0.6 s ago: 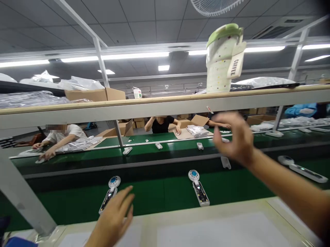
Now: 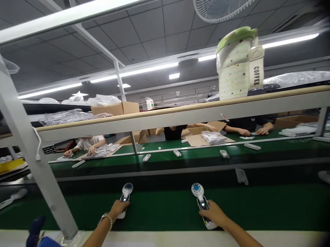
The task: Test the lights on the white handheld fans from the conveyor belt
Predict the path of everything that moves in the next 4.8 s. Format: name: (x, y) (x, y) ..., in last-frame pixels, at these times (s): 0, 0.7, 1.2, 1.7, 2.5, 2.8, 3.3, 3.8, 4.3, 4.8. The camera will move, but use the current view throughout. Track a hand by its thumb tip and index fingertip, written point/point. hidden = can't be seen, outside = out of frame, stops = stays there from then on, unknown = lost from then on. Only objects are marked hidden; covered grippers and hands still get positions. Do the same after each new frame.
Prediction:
white handheld fan with blue center: (125, 199) (164, 204) (164, 207) (167, 211) (167, 210) (167, 209) (167, 209) (168, 209) (160, 219) (159, 205)
white handheld fan with blue center: (203, 204) (204, 202) (202, 205) (206, 203) (204, 204) (203, 204) (203, 205) (202, 204) (211, 214) (203, 201)
left hand: (134, 199)/(128, 201) (169, 205)/(165, 198) (168, 212)/(167, 202) (170, 213)/(169, 205) (170, 216)/(168, 204) (170, 216)/(168, 204) (170, 216)/(169, 203) (170, 216)/(169, 203) (157, 196)/(167, 204) (161, 200)/(155, 194)
right hand: (202, 210)/(206, 208) (205, 202)/(203, 197) (205, 206)/(203, 198) (206, 204)/(205, 196) (205, 206)/(204, 196) (203, 207)/(204, 197) (204, 206)/(204, 196) (204, 206)/(205, 196) (216, 191)/(209, 205) (206, 201)/(209, 192)

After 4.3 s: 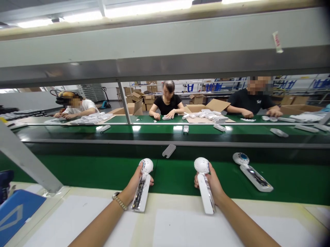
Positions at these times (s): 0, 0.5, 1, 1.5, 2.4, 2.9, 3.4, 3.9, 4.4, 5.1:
white handheld fan with blue center: (143, 185) (143, 173) (57, 161) stops
white handheld fan with blue center: (205, 185) (195, 171) (188, 168) (188, 168) (188, 168) (188, 168) (180, 172) (170, 177) (159, 170) (138, 170)
white handheld fan with blue center: (252, 172) (252, 172) (252, 172) (252, 172) (252, 172) (212, 156) (212, 150) (202, 172) (190, 174) (191, 175)
white plastic handle cover: (169, 151) (169, 151) (169, 151) (157, 147) (179, 134) (190, 127) stops
left hand: (144, 164)/(153, 171) (148, 168)/(142, 162) (156, 166)/(151, 157) (149, 152)/(146, 151) unknown
right hand: (209, 163)/(198, 175) (195, 172)/(199, 164) (197, 172)/(196, 169) (197, 172)/(194, 169) (194, 177)/(188, 169) (197, 169)/(196, 166) (190, 170)/(190, 165) (191, 173)/(190, 166) (190, 177)/(189, 168) (190, 176)/(190, 168)

